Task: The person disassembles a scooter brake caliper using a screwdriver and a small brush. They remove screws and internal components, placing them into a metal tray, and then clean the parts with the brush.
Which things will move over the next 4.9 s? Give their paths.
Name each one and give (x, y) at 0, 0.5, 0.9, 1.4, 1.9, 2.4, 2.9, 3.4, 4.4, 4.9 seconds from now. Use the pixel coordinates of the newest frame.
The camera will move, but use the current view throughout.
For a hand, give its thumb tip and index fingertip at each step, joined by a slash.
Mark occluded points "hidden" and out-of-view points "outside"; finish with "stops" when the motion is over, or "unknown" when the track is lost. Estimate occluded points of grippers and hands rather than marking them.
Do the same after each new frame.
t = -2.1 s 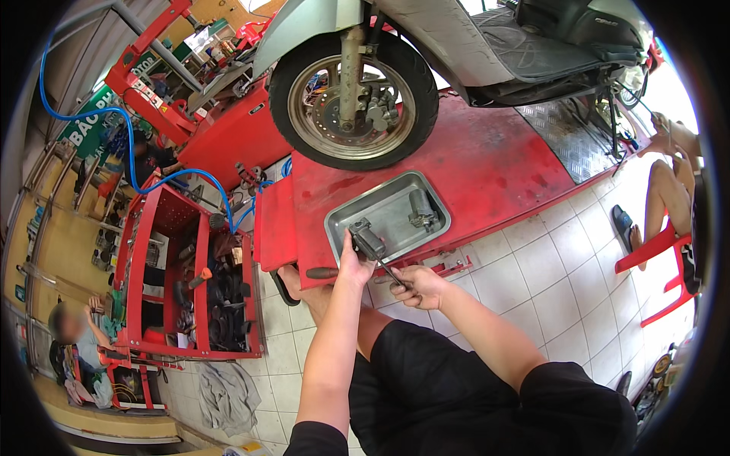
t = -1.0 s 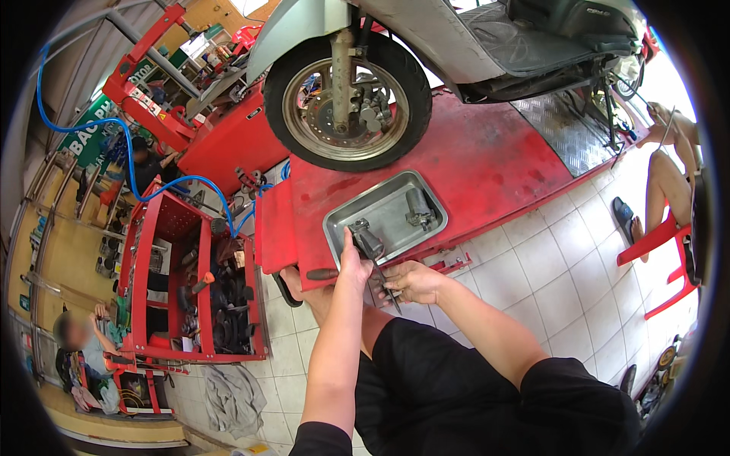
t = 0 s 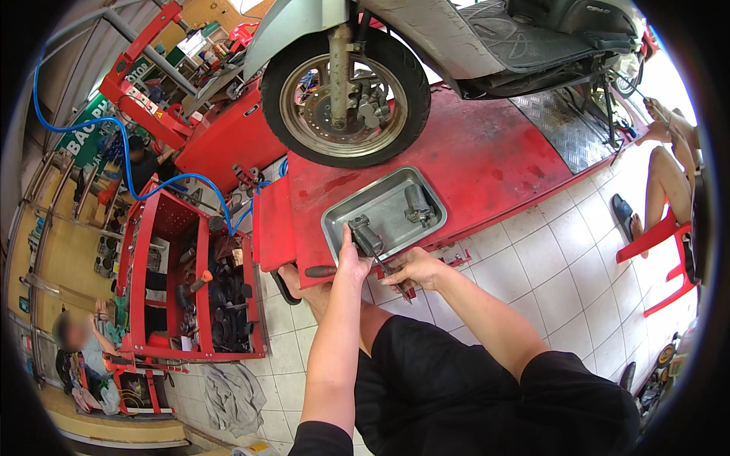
right hand: (387, 280)/(386, 272) (386, 281)/(378, 271) (383, 276)/(379, 276) (386, 274)/(381, 273) (385, 273)/(380, 271) (390, 272)/(385, 266) (376, 275)/(363, 273) (374, 272)/(364, 268) (374, 277)/(367, 274) (373, 279)/(364, 279)

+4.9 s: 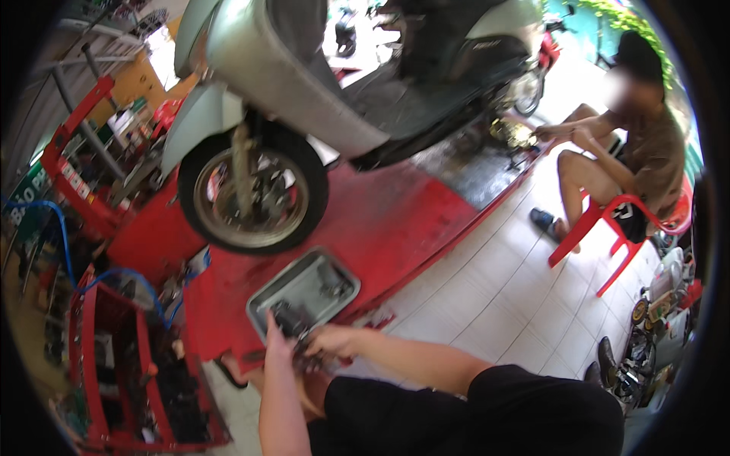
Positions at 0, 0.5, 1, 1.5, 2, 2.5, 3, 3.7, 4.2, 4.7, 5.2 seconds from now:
right hand: (306, 354)/(298, 355) (316, 354)/(315, 349) (319, 344)/(313, 344) (318, 342)/(311, 343) (318, 344)/(310, 343) (320, 348)/(315, 343) (317, 357)/(314, 351) (323, 356)/(313, 347) (315, 352)/(313, 348) (317, 347)/(312, 344) (315, 351)/(314, 339)

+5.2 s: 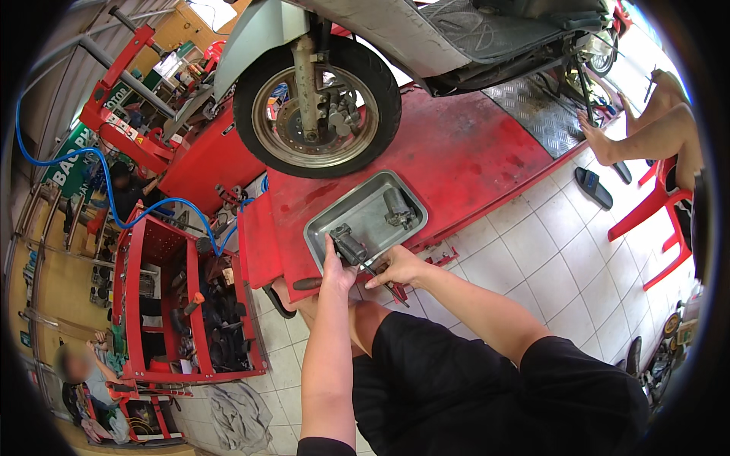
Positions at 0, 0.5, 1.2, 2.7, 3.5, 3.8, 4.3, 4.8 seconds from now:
dark cylindrical metal scooter part: (348, 245) (343, 247) (341, 248) (317, 266) (333, 256) stops
long black-handled screwdriver: (376, 276) (378, 267) (393, 244) (361, 251) (380, 246) (371, 261) stops
left hand: (324, 233)/(346, 234) (319, 238)/(341, 235) (317, 240)/(337, 237) (300, 266)/(316, 251) (306, 254)/(329, 242) stops
right hand: (370, 285)/(371, 272) (375, 276)/(376, 273) (407, 258)/(409, 255) (375, 253)/(374, 251) (396, 253)/(394, 253) (381, 267)/(379, 268) stops

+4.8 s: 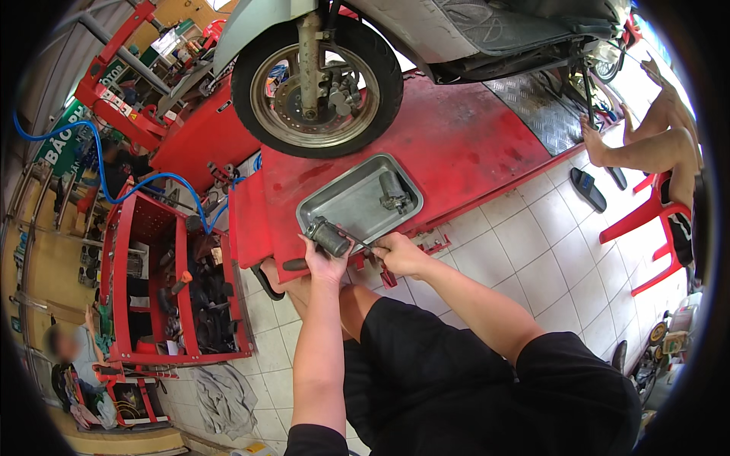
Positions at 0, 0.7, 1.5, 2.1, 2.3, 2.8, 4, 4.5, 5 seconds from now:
left hand: (298, 233)/(325, 222) (298, 234)/(324, 221) (295, 237)/(320, 223) (296, 239)/(320, 224) (295, 240)/(318, 225) (291, 241)/(309, 225) (293, 243)/(318, 226) stops
right hand: (374, 251)/(374, 255) (371, 255)/(368, 252) (379, 259)/(379, 272) (379, 255)/(384, 266) (379, 251)/(384, 266) (369, 255)/(379, 269) (390, 247)/(392, 265) stops

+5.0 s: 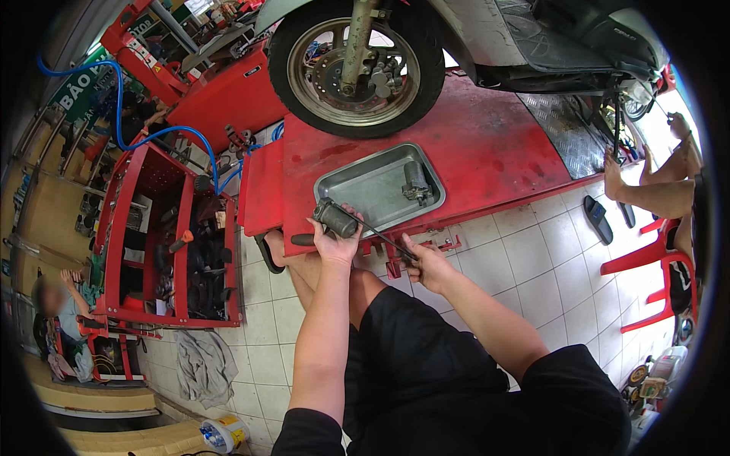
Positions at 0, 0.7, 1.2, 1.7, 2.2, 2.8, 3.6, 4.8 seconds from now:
right hand: (404, 240)/(405, 255) (404, 240)/(406, 256) (400, 243)/(400, 257) (401, 238)/(398, 253) (393, 244)/(397, 250) (394, 242)/(397, 251) (401, 240)/(399, 235) (402, 230)/(402, 232)

